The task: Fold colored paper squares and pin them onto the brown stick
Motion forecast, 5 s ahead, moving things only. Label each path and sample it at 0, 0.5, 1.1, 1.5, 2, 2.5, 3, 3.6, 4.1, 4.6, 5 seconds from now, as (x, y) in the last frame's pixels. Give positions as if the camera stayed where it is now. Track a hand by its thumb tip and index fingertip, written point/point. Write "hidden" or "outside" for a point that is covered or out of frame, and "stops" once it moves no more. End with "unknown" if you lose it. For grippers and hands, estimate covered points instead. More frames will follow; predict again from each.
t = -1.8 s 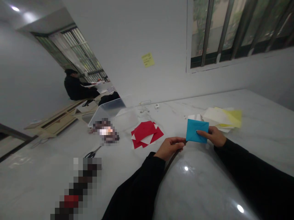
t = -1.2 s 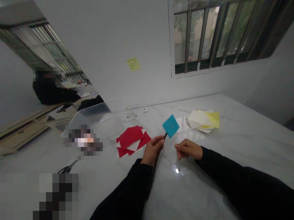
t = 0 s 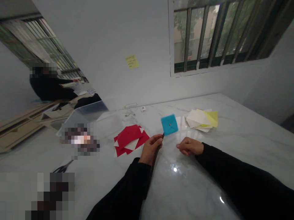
blue paper square: (170, 125) (170, 125) (172, 127) (166, 123) (168, 126) (170, 126) (165, 123) (171, 139) (166, 142) (172, 147) (172, 147)
brown stick: (153, 166) (154, 165) (155, 165) (149, 166) (153, 165) (153, 170) (159, 172) (175, 189) (176, 188) (173, 192) (170, 193)
small metal pin: (170, 125) (170, 125) (172, 127) (166, 123) (169, 126) (170, 126) (165, 124) (171, 139) (166, 141) (172, 147) (172, 145)
left hand: (164, 139)/(163, 136) (165, 139)/(163, 137) (166, 141)/(164, 138) (160, 138)/(158, 136) (162, 139)/(160, 137) (163, 140)/(161, 137) (164, 142)/(166, 139) (167, 144)/(169, 141) (165, 142)/(167, 141) (172, 146)/(172, 142) (172, 146)/(172, 142)
right hand: (175, 144)/(183, 153) (179, 131)/(182, 139) (181, 132)/(184, 122) (177, 143)/(186, 153) (178, 140)/(178, 143) (192, 164)/(183, 172) (173, 157)/(169, 158) (174, 172)/(172, 176) (173, 167)/(170, 168) (172, 146)/(168, 146) (172, 146)/(170, 146)

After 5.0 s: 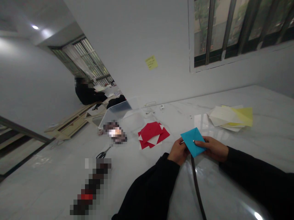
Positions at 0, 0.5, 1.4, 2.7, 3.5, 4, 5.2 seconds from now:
blue paper square: (194, 142) (195, 134) (192, 139) (193, 143) (193, 144) (194, 144) (175, 131)
brown stick: (196, 183) (193, 178) stops
small metal pin: (194, 141) (196, 133) (192, 139) (193, 142) (193, 144) hidden (196, 137)
left hand: (193, 141)/(193, 138) (180, 133)/(177, 131) (193, 139)/(191, 136) (194, 142)/(193, 138) (193, 142)/(192, 138) (194, 143)/(192, 139) (171, 130)/(171, 130)
right hand: (194, 142)/(191, 141) (197, 134)/(194, 132) (194, 142)/(191, 135) (195, 142)/(192, 140) (195, 143)/(192, 142) (195, 144)/(195, 144) (197, 139)/(196, 137)

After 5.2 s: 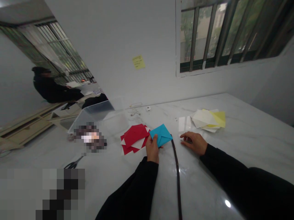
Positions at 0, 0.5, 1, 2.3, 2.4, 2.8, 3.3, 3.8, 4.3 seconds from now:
blue paper square: (161, 135) (162, 135) (174, 139) (174, 141) (174, 141) (172, 140) (177, 137) (179, 136) (178, 135)
small metal pin: (181, 141) (178, 121) hidden hidden hidden hidden hidden hidden hidden
left hand: (157, 134)/(158, 134) (161, 135)/(159, 134) (173, 144)/(170, 136) (169, 136)/(171, 140) (167, 136)/(169, 140) (164, 139)/(165, 140) (166, 143)/(162, 141) (168, 142)/(167, 133) (167, 140)/(165, 130)
right hand: (182, 142)/(181, 140) (181, 123)/(178, 123) (178, 147)/(186, 127) (180, 144)/(182, 147) (181, 146)/(180, 146) (183, 146)/(177, 137) (186, 139)/(184, 131) (189, 135)/(187, 129) (190, 133)/(188, 128)

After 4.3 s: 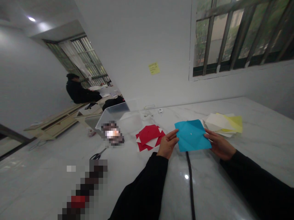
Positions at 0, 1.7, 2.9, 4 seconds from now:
blue paper square: (192, 135) hidden (231, 124) (231, 124)
red paper square: (149, 134) (149, 134) (149, 132) (182, 134)
left hand: (180, 139)/(178, 130) (173, 135)/(174, 130) (156, 137)/(158, 125) (170, 131)/(172, 130)

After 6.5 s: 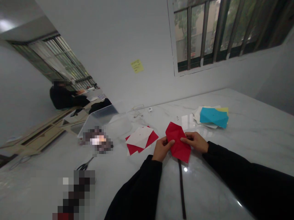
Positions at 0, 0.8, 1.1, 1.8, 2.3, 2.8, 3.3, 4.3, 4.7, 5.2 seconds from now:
red paper square: (178, 142) (179, 143) (179, 143) (180, 144) (180, 144) (180, 144) (180, 146) (182, 137) (183, 134) (178, 136)
left hand: (175, 141)/(176, 139) (176, 143)/(178, 143) (177, 143)/(177, 143) (177, 143)/(178, 146) (170, 137)/(171, 142) (170, 136)/(170, 139) (171, 137)/(170, 140) (173, 141)/(172, 134) (184, 151)/(183, 143) (177, 142)/(175, 142)
right hand: (181, 139)/(181, 142) (181, 142)/(177, 141) (181, 142)/(177, 141) (180, 143)/(180, 146) (180, 143)/(179, 146) (180, 143)/(178, 145) (180, 145)/(179, 148) (182, 136)/(181, 139) (183, 133)/(183, 136) (180, 139)/(180, 144)

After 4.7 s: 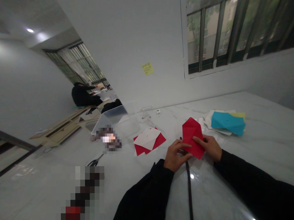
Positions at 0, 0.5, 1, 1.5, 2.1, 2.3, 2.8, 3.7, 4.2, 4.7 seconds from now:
red paper square: (193, 138) (187, 139) (181, 136) (179, 136) (186, 136) (187, 137) (184, 138) (186, 145) stops
left hand: (194, 156)/(192, 147) (186, 146)/(184, 146) (180, 141)/(174, 134) (179, 140)/(170, 131) (184, 143)/(174, 133) (184, 143)/(175, 132) (183, 143)/(182, 139) (187, 146)/(186, 143) (185, 144)/(186, 142) (185, 144)/(185, 143)
right hand: (193, 137)/(192, 140) (189, 143)/(189, 149) (188, 147)/(191, 154) (189, 143)/(190, 153) (188, 147)/(191, 153) (189, 144)/(189, 146) (197, 131)/(192, 140) (189, 146)/(186, 146) (189, 146)/(185, 144) (188, 147)/(186, 147)

